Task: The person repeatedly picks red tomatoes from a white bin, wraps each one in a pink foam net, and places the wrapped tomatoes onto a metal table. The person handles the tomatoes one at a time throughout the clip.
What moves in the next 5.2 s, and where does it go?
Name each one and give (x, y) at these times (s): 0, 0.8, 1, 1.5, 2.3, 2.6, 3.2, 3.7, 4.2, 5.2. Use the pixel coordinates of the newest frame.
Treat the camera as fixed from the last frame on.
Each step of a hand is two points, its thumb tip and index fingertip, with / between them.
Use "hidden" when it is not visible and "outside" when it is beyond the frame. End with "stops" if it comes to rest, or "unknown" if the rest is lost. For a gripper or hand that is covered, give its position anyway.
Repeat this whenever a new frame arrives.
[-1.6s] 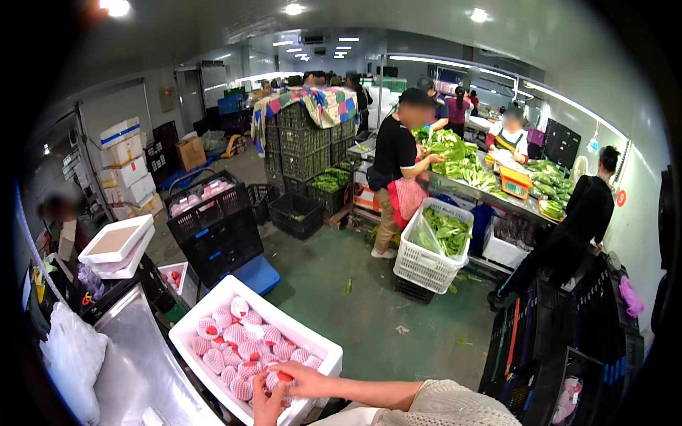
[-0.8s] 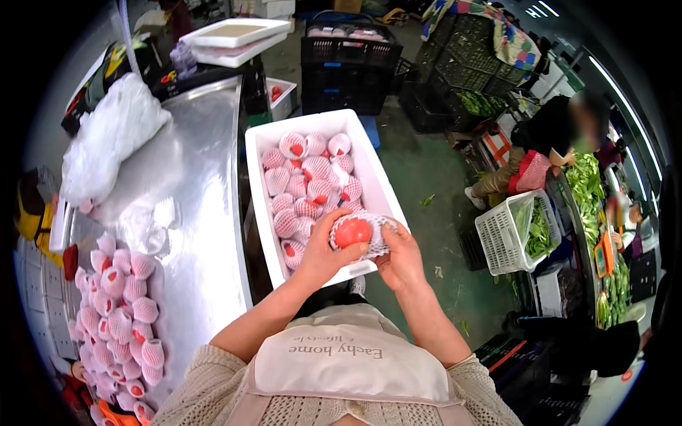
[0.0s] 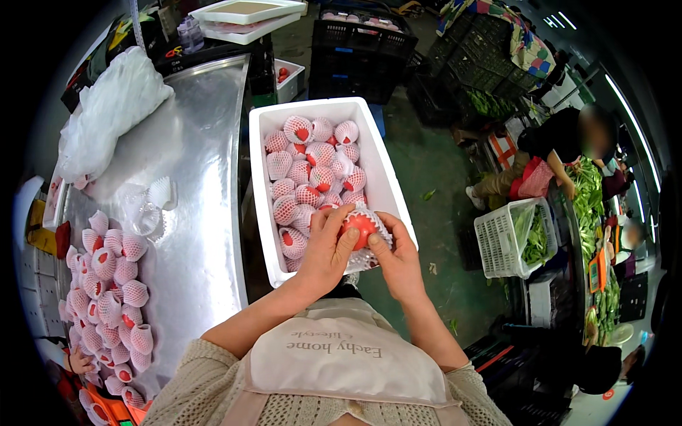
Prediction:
red tomato in foam net: (361, 230) (367, 240) (362, 235) (330, 221) (285, 213) (136, 234) (80, 310) hidden hidden hidden
large red tomato in foam net: (298, 130) (298, 130) (298, 130) (298, 130) (298, 130) (298, 130) (298, 130) (298, 130) (296, 135) (348, 210)
left hand: (353, 231)/(349, 208) (331, 224)/(325, 218) (332, 230)/(326, 224) (313, 221)/(331, 218) (271, 212)/(280, 204) (117, 236)/(131, 226) (70, 309)/(75, 295) (275, 157)/(273, 131) (293, 150)/(297, 126) (338, 197)/(340, 187)
right hand: (370, 237)/(376, 216) (376, 262)/(372, 205) (363, 261)/(371, 204) (330, 250)/(343, 205) (360, 249)/(365, 232) (363, 241)/(364, 231) (366, 235)/(367, 228) (359, 237)/(365, 235) (358, 238)/(363, 237) (363, 220)/(375, 208)

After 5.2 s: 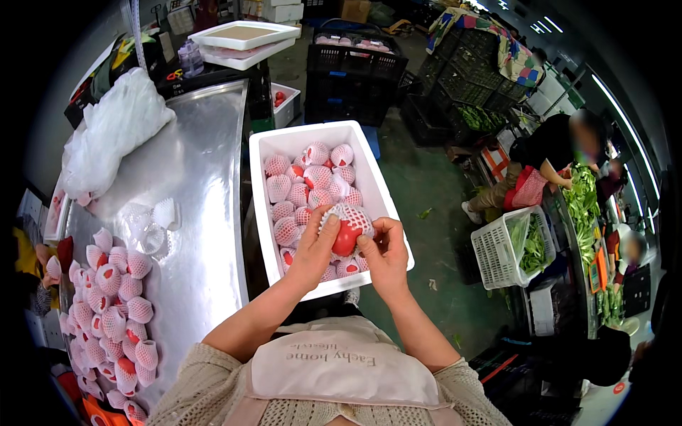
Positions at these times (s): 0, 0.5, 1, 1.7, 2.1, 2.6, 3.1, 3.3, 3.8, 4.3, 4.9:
large red tomato in foam net: (345, 230) (339, 248) (340, 256) (333, 254) (328, 249) (320, 252) (334, 249) (344, 246) (342, 251) (330, 276) (311, 256)
left hand: (335, 218)/(338, 208) (346, 247)/(335, 226) (316, 229)/(351, 236) (309, 229)/(347, 235) (308, 229)/(343, 231) (299, 230)/(341, 232) (346, 264)/(328, 227) (346, 265)/(335, 228) (346, 275)/(351, 242) (320, 245)/(322, 244) (302, 248)/(313, 239)
right hand: (359, 239)/(371, 227) (357, 248)/(363, 235) (384, 238)/(375, 234) (351, 272)/(360, 238) (343, 277)/(349, 241) (372, 286)/(372, 261) (347, 271)/(355, 243) (352, 261)/(363, 230) (359, 249)/(347, 233) (350, 272)/(328, 252) (331, 266)/(341, 233)

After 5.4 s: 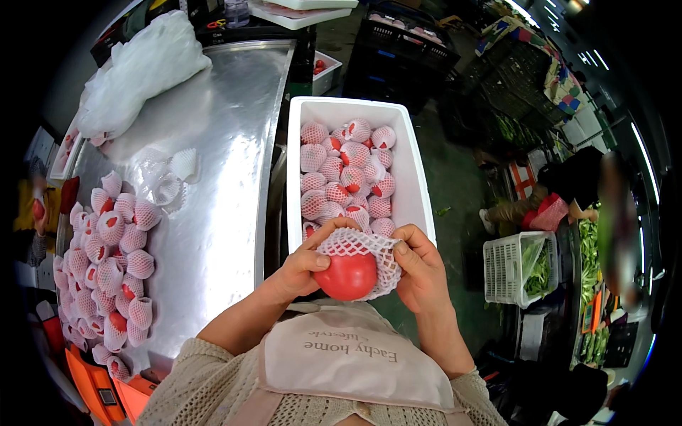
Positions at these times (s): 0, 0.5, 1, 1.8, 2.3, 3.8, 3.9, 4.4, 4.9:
large red tomato in foam net: (350, 267) (282, 210) (72, 272) hidden hidden hidden hidden hidden hidden
red tomato in foam net: (355, 154) hidden hidden (358, 154) (351, 150) (401, 250) (400, 250) (381, 249) (357, 229)
left hand: (327, 260)/(357, 226) (262, 204)/(280, 195) (63, 286)/(63, 279) (358, 173)/(370, 157) (352, 172)/(358, 151) (364, 252)/(378, 221) (364, 254)/(373, 223) (387, 266)/(378, 220) (337, 211)/(383, 219)
right hand: (397, 242)/(392, 242) (353, 273)/(351, 266) (390, 247)/(390, 241) (379, 251)/(382, 250) (377, 251)/(380, 252) (427, 242)/(395, 230) (424, 242)/(393, 230) (410, 238)/(407, 226) (416, 239)/(400, 236)

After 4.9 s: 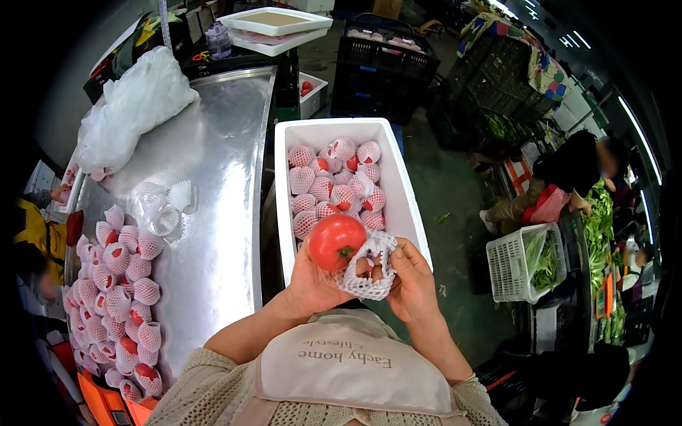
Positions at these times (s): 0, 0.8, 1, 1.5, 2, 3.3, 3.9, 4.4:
red tomato in foam net: (339, 243) (351, 257) (345, 241) (135, 215) hidden hidden hidden hidden
red tomato in foam net: (306, 225) (306, 225) hidden hidden hidden (308, 234) (363, 233) (361, 245)
left hand: (320, 227)/(364, 231) (360, 264)/(344, 228) (338, 237)/(335, 221) (124, 214)/(130, 215) (120, 202)/(102, 193) (311, 235)/(315, 227) (364, 252)/(369, 221) (362, 253)/(365, 235)
right hand: (398, 247)/(382, 245) (380, 254)/(377, 250) (364, 264)/(364, 245) (390, 263)/(390, 257) (379, 258)/(380, 254) (371, 261)/(372, 258) (378, 247)/(375, 244) (384, 249)/(379, 230)

